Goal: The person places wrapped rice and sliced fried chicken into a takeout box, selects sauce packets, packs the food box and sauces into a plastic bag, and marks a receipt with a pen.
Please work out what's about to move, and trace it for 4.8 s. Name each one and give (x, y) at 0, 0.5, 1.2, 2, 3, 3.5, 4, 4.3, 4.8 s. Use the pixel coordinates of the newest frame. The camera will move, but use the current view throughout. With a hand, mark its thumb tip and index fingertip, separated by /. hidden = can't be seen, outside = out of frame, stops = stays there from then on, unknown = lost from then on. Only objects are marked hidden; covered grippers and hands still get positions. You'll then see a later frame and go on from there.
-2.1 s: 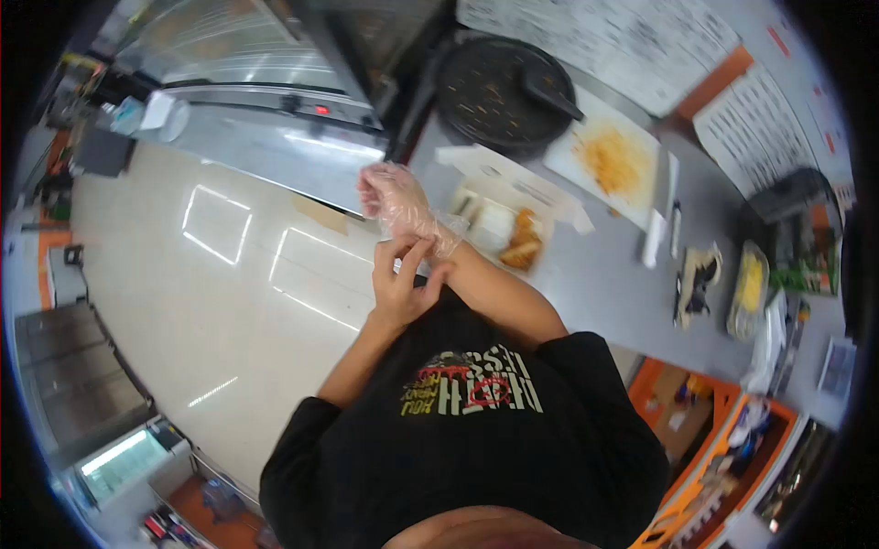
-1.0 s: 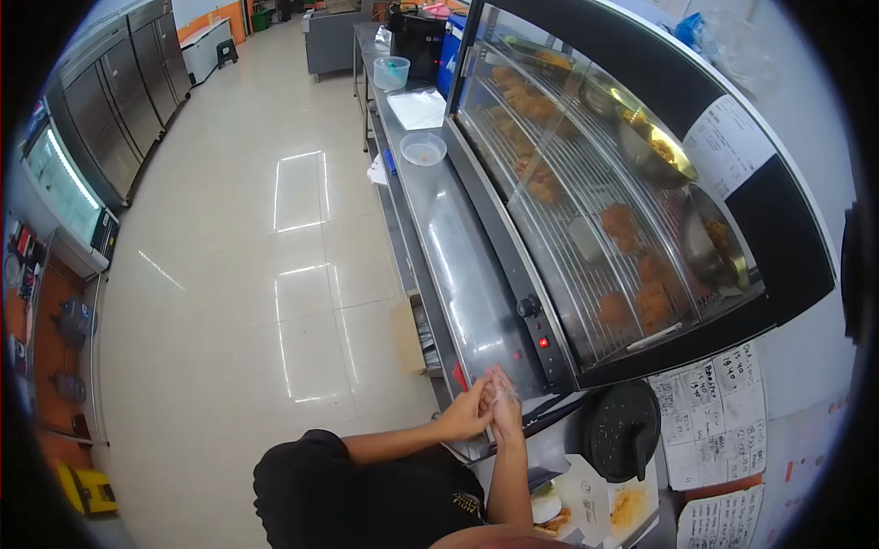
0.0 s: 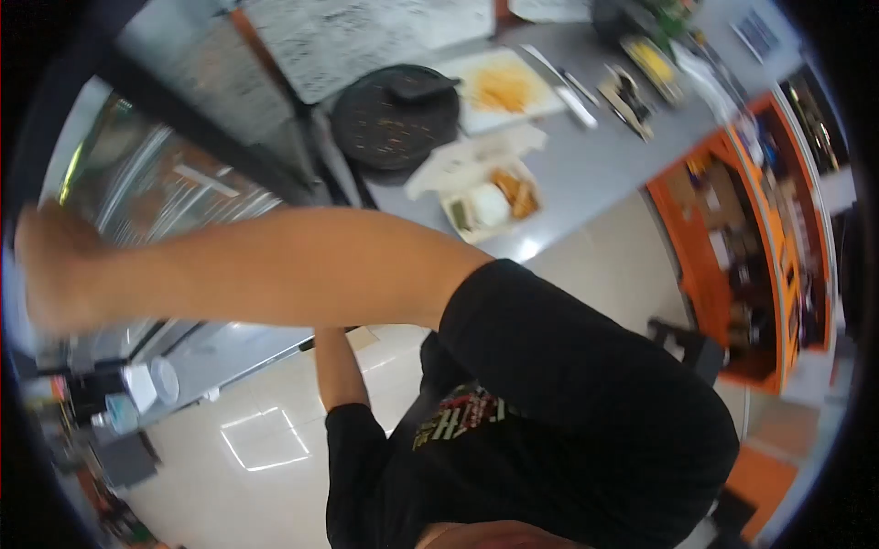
white paper receipt: hidden (582, 183) (582, 170) (579, 163) stops
thin black pen: (626, 121) (626, 121) (626, 121) (623, 127) (591, 141) (618, 162) stops
left hand: (335, 271)/(320, 264) (382, 277)/(373, 266) (584, 171)/(571, 150) (599, 181)/(577, 155) stops
right hand: (55, 282)/(52, 250) (594, 180)/(596, 166) (605, 180)/(596, 171) (633, 138)/(635, 133) (591, 148)/(592, 156) (599, 167)/(601, 162) stops

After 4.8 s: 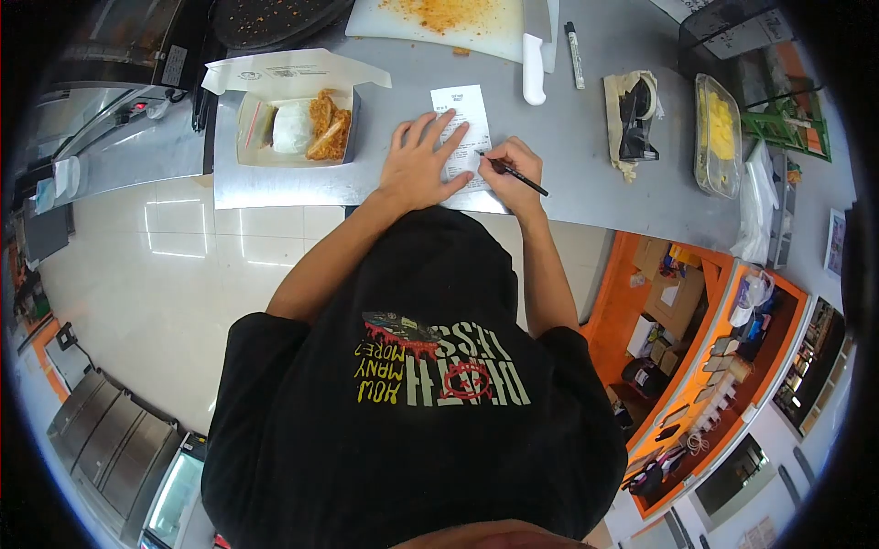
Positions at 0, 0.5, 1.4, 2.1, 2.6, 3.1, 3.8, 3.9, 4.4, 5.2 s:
thin black pen: (514, 173) (518, 174) (517, 176) (507, 168) (529, 133) (465, 121) (486, 129) stops
left hand: (468, 175)/(465, 128) (468, 175)/(465, 127) (468, 174)/(465, 127) (466, 175)/(465, 127) (468, 175)/(457, 113) (406, 169)/(408, 130) (245, 123)/(239, 109) (241, 121)/(238, 108) (251, 139)/(245, 115) (251, 138)/(257, 114)
right hand: (483, 160)/(491, 159) (487, 157)/(495, 157) (484, 164)/(492, 163) (474, 158)/(481, 155) (508, 148)/(517, 140) (471, 137)/(488, 115) (341, 136)/(345, 116) (338, 133)/(346, 115) (328, 146)/(346, 115) (329, 140)/(355, 131)

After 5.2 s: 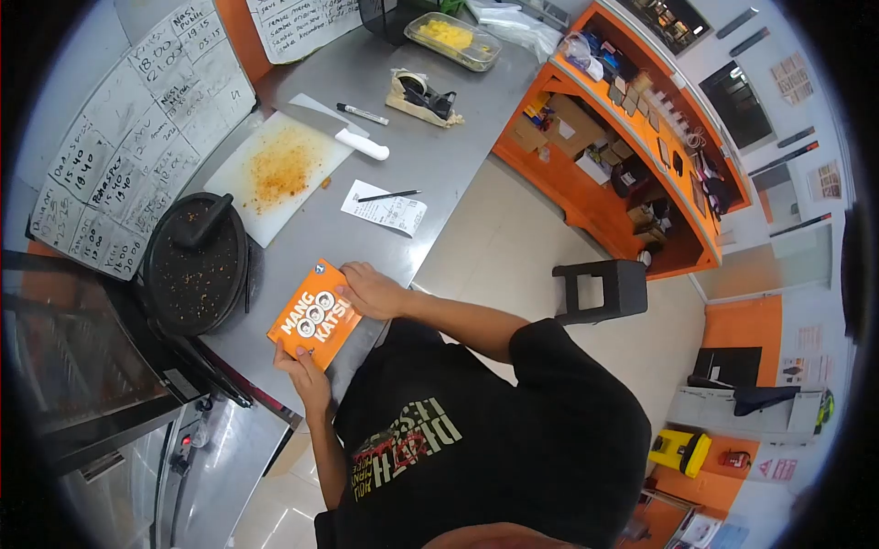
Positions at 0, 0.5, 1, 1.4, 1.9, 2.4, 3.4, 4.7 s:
orange takeout box: (317, 316) (320, 314) (319, 307) (324, 309) (321, 311) (313, 274) (313, 274) (322, 257)
left hand: (298, 348)/(279, 339) (333, 352)/(294, 319) (323, 349)/(313, 317) (334, 358)/(329, 329) (329, 345)/(334, 315) (337, 298)/(336, 267) (340, 283)/(337, 250) (347, 273)/(337, 258)
right hand: (340, 291)/(343, 276) (364, 323)/(322, 291) (358, 309)/(322, 310) (361, 316)/(324, 306) (359, 311)/(328, 291) (444, 98)/(443, 91) (462, 105)/(462, 105) (360, 270)/(368, 260)

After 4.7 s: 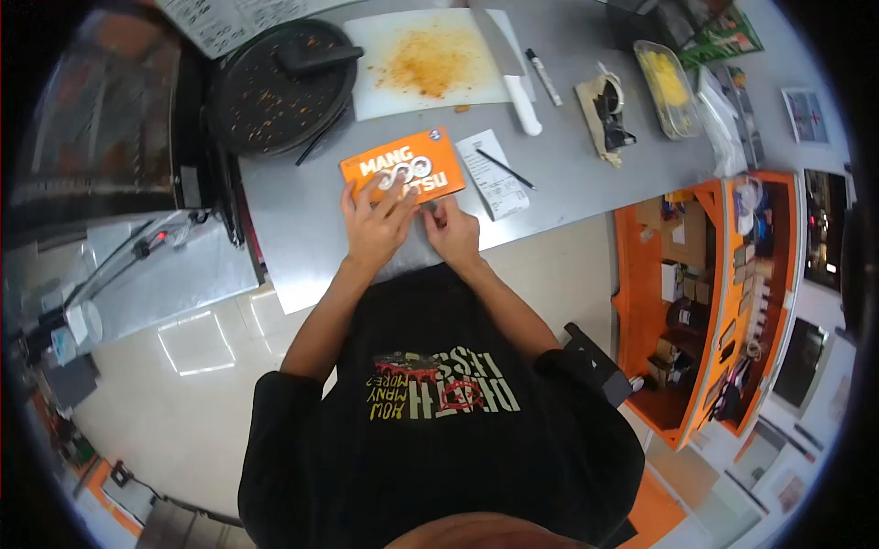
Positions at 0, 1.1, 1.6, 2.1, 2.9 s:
orange takeout box: (402, 173) (431, 165) (431, 165) (431, 165) hidden
bunch of red and orange sauce packets: hidden hidden hidden (731, 7) (754, 26)
left hand: (413, 209)/(415, 191) (680, 204)/(685, 198) (756, 178)/(746, 177) (757, 138)/(748, 128) (756, 23)/(756, 22)
right hand: (426, 214)/(441, 213) (685, 169)/(685, 166) (761, 96)/(762, 96) (736, 14)/(737, 10) (746, 50)/(746, 47)

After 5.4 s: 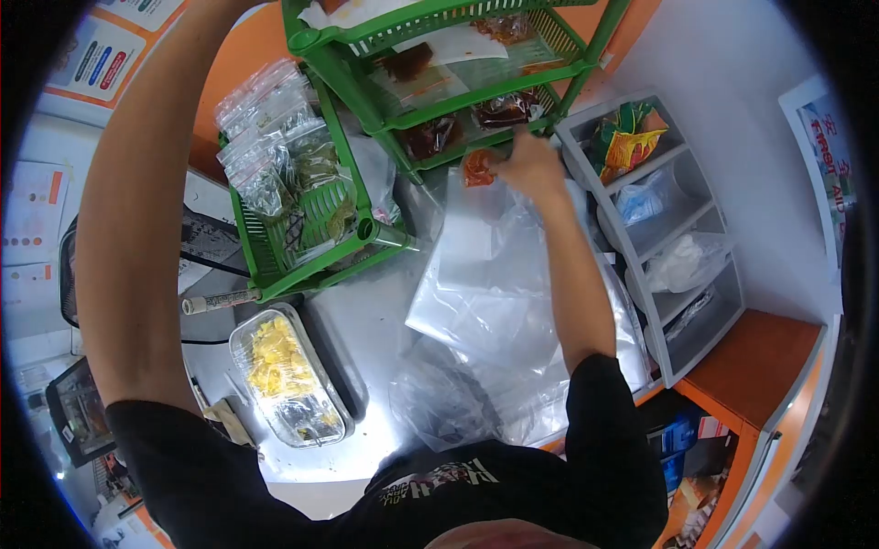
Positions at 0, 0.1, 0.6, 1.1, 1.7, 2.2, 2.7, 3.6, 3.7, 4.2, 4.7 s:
orange sauce packet: (478, 167) (472, 169) (477, 56) (450, 50) (452, 52) (446, 48) (446, 48) (446, 48) (446, 48) hidden hidden

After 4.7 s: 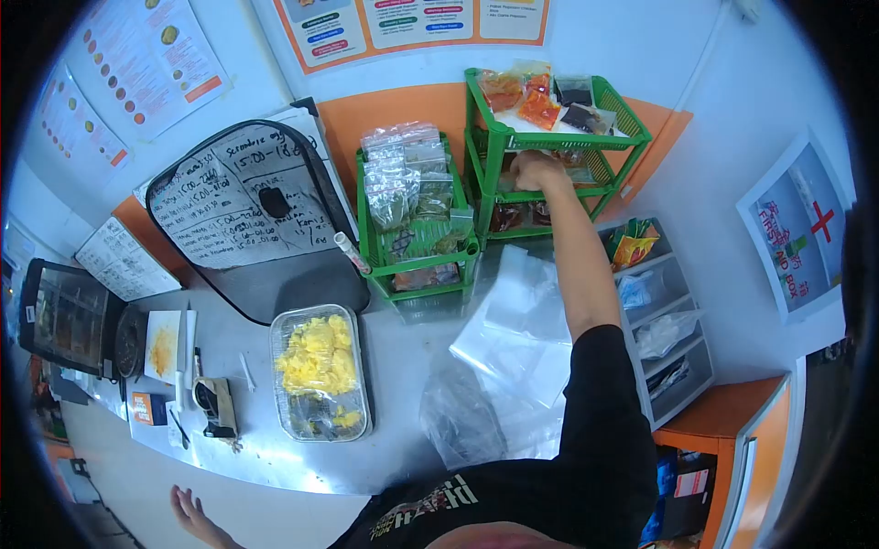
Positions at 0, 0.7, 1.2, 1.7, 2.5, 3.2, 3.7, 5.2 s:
crumpled clear plastic bag: (463, 414) (463, 414) (463, 414) (463, 414) (463, 414) hidden hidden (201, 453)
left hand: (179, 496)/(174, 488) (272, 492)/(275, 489) (350, 503)/(357, 500) (290, 512)/(298, 512) (351, 541)/(366, 530) (378, 540)/(385, 531) (297, 501)/(304, 489) (158, 445)/(154, 429)
right hand: (521, 183)/(516, 171) (499, 133)/(511, 121) (511, 347)/(503, 347) (346, 534)/(330, 517) (544, 517)/(572, 511) (357, 373)/(358, 365) (413, 241)/(430, 233) (166, 445)/(164, 438)

